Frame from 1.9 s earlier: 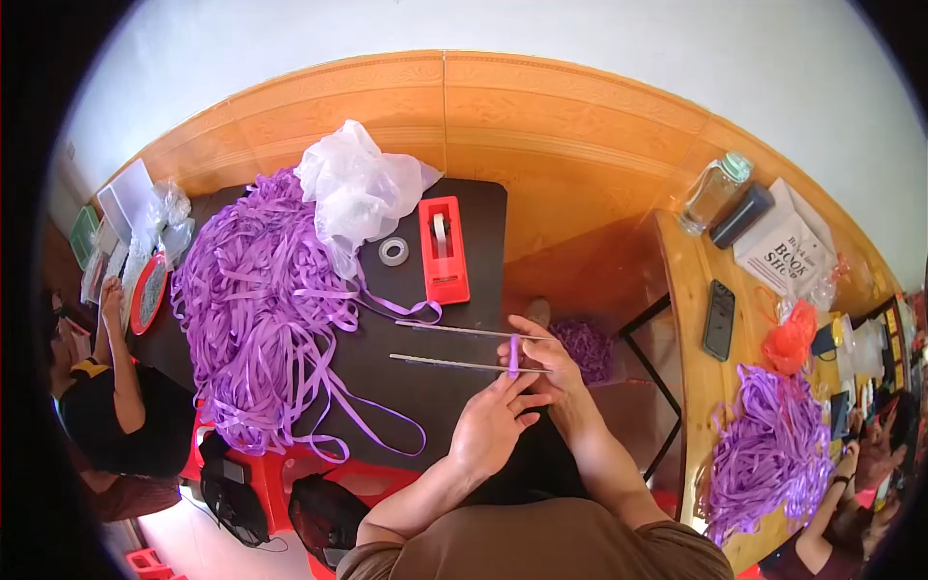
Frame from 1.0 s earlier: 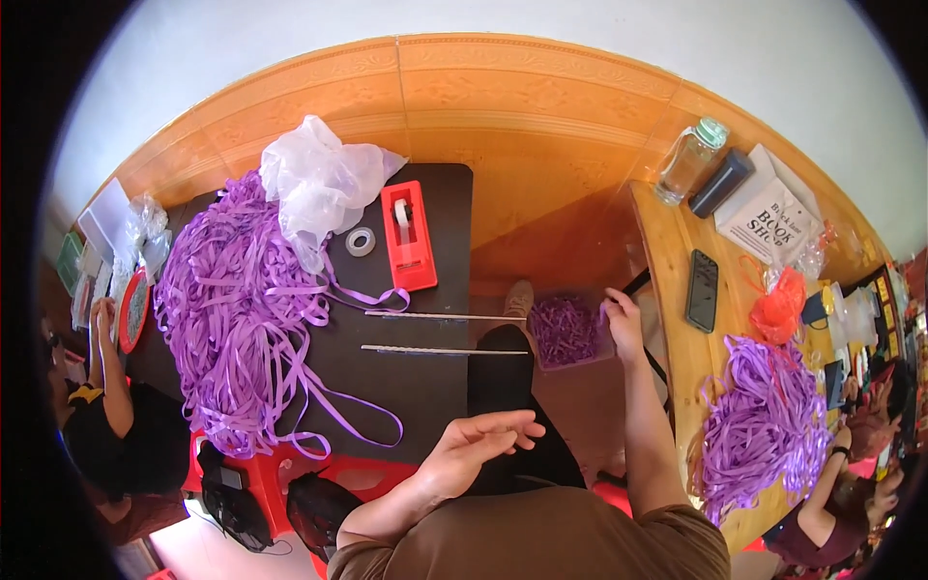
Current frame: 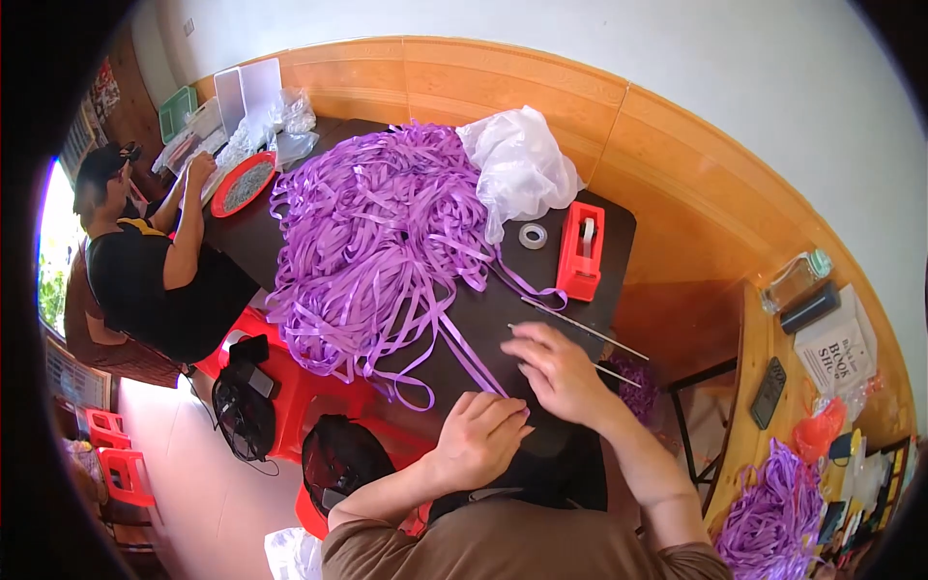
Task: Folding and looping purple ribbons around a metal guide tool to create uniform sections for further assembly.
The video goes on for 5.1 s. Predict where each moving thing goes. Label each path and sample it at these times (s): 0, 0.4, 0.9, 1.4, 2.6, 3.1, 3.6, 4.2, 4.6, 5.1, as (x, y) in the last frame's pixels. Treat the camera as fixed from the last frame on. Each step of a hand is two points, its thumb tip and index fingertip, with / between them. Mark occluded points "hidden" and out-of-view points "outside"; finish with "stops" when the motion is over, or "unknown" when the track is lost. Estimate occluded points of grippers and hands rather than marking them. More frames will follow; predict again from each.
purple ribbon loop: hidden hidden (470, 335) (645, 497) (621, 436) (667, 421) (632, 428) (623, 434) (629, 434) (622, 438)
left hand: (523, 432)/(524, 419) (522, 438)/(520, 428) (460, 251)/(461, 228) (388, 148)/(394, 138) (648, 411)/(642, 422) (628, 428)/(626, 432) (631, 437)/(633, 435) (626, 439)/(628, 440) (635, 435)/(636, 440) (629, 442)/(621, 450)
right hand: (530, 369)/(512, 351) (464, 283)/(459, 275) (471, 404)/(462, 394) (719, 488)/(714, 496) (645, 424)/(654, 404) (714, 409)/(717, 400) (641, 429)/(652, 410) (634, 441)/(639, 428) (638, 438)/(644, 429) (638, 443)/(642, 437)

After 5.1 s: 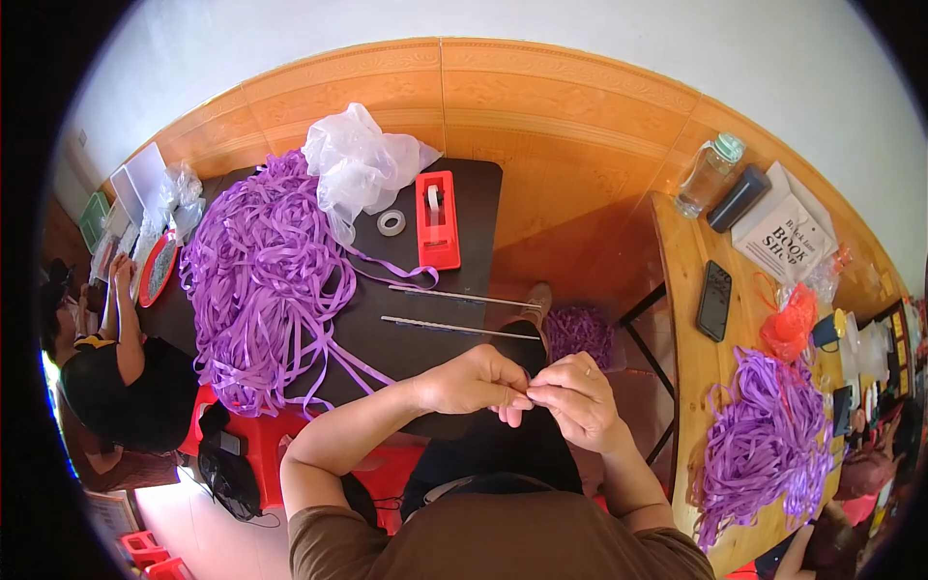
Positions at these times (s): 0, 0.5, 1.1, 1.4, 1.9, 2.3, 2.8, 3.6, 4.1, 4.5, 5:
purple ribbon loop: (519, 400) (527, 372) (534, 394) (524, 400) (548, 393) (552, 360) (536, 314) (528, 343) (534, 342) (532, 337) (533, 348)
left hand: (529, 402)/(526, 413) (534, 396)/(517, 395) (541, 403)/(540, 403) (549, 387)/(548, 398) (561, 385)/(568, 400) (570, 340)/(591, 346) (529, 254)/(549, 249) (522, 286)/(535, 247) (528, 310)/(541, 240) (542, 333)/(539, 235) (534, 297)/(545, 276)
right hand: (539, 402)/(538, 394) (545, 385)/(544, 381) (554, 379)/(554, 370) (548, 379)/(550, 367) (565, 359)/(566, 350) (567, 346)/(571, 349) (540, 379)/(540, 373) (531, 433)/(529, 425) (526, 439)/(524, 430) (529, 435)/(525, 425) (537, 419)/(538, 413)

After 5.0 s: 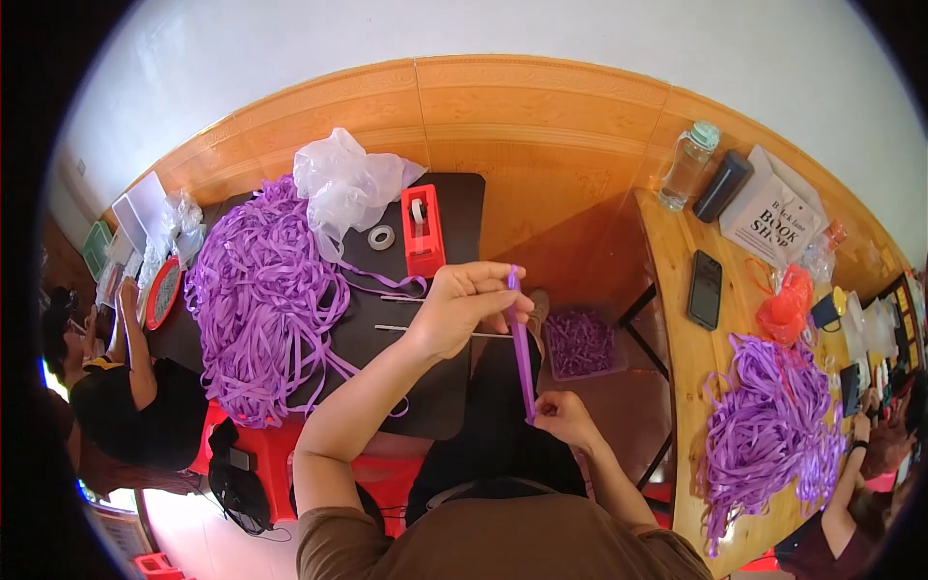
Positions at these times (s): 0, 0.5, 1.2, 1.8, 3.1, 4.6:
purple ribbon loop: (522, 348) (535, 392) (540, 360) (505, 327) (497, 387) (498, 377)
left hand: (513, 296)/(524, 275) (530, 401)/(546, 388) (539, 373)/(547, 370) (505, 339)/(512, 332) (490, 422)/(499, 424) (495, 423)/(500, 420)
right hand: (535, 420)/(535, 415) (549, 387)/(544, 359) (552, 323)/(547, 314) (495, 292)/(493, 282) (503, 428)/(499, 434) (502, 386)/(498, 390)

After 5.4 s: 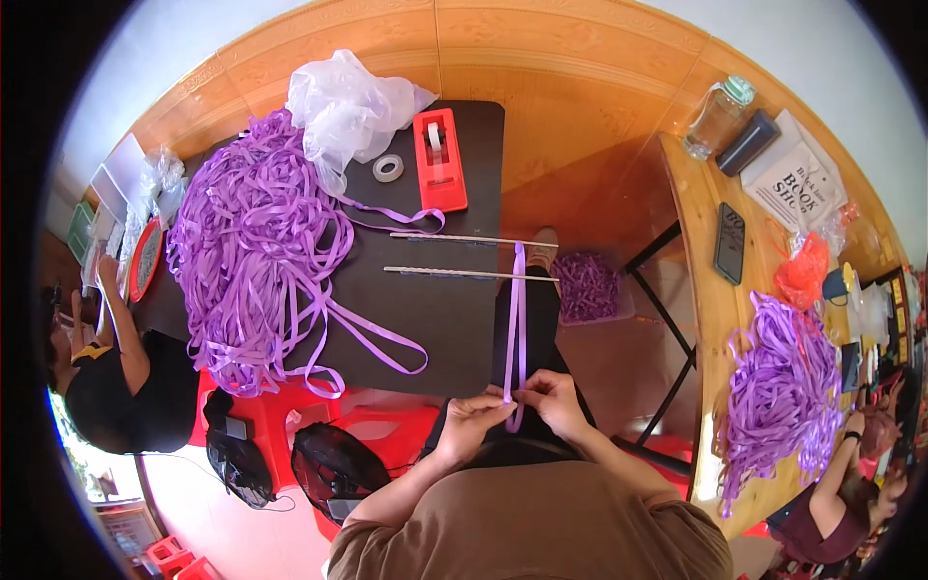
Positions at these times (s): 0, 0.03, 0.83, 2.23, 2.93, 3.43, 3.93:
purple ribbon loop: (516, 336) (517, 338) (515, 339) (516, 325) (516, 334) (507, 265) (512, 237)
left hand: (510, 411)/(515, 408) (509, 412)/(514, 409) (512, 385)/(508, 375) (516, 392)/(510, 390) (501, 391)/(507, 386) (533, 333)/(547, 320) (521, 286)/(522, 272)
right hand: (517, 394)/(522, 395) (518, 396)/(523, 397) (505, 437)/(506, 434) (524, 336)/(519, 327) (518, 342)/(518, 327) (537, 225)/(528, 228) (519, 213)/(515, 223)

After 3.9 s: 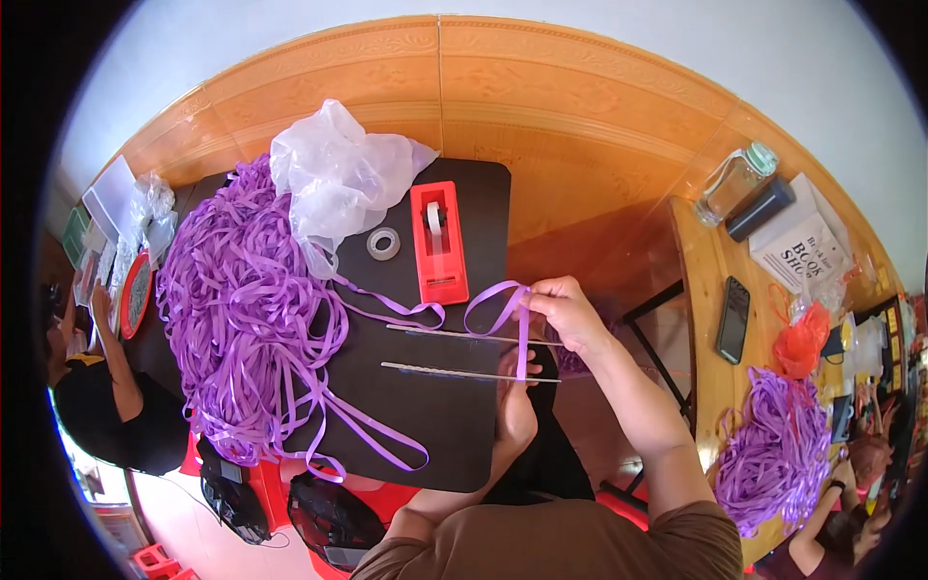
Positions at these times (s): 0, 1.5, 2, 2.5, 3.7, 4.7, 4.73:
purple ribbon loop: (515, 319) (510, 351) (514, 362) (515, 373) (514, 383) (517, 390) (517, 389)
left hand: (521, 368)/(523, 351) (514, 358)/(519, 352) (513, 361)/(520, 355) (518, 371)/(525, 359) (512, 432)/(521, 428) (518, 456)/(519, 455) (520, 456)/(521, 453)
right hand: (523, 296)/(518, 306) (517, 365)/(518, 372) (533, 401)/(540, 390) (524, 443)/(527, 433) (525, 461)/(521, 444) (520, 430)/(517, 428) (520, 429)/(519, 427)

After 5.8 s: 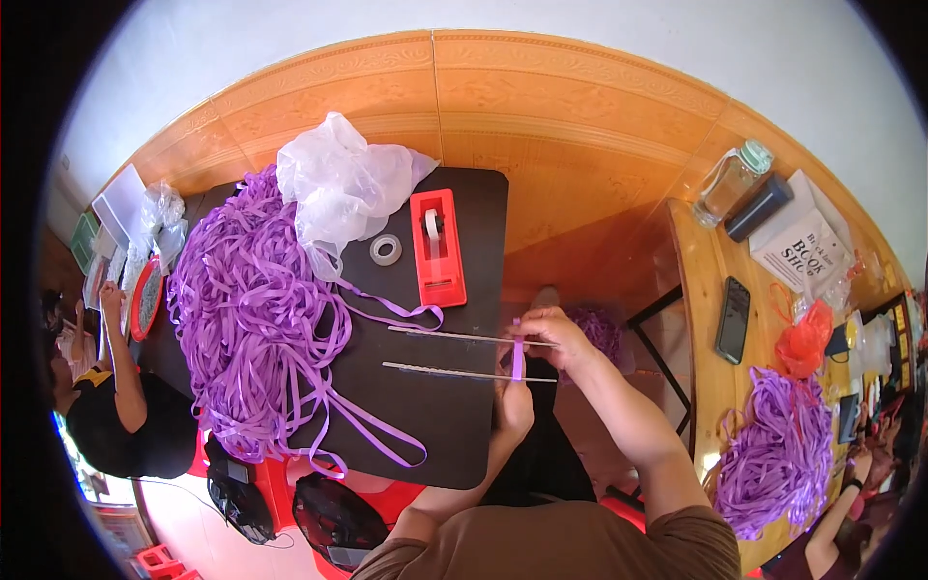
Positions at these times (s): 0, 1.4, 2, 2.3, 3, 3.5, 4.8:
left hand: (519, 356)/(511, 336) (520, 366)/(520, 349) (524, 391)/(526, 368) (489, 387)/(523, 366) (489, 374)/(529, 372) (499, 382)/(528, 377) (514, 380)/(524, 373)
right hand: (513, 327)/(517, 330) (517, 377)/(515, 377) (518, 381)/(512, 384) (532, 393)/(525, 392) (550, 331)/(557, 305) (516, 344)/(521, 313) (517, 340)/(515, 321)

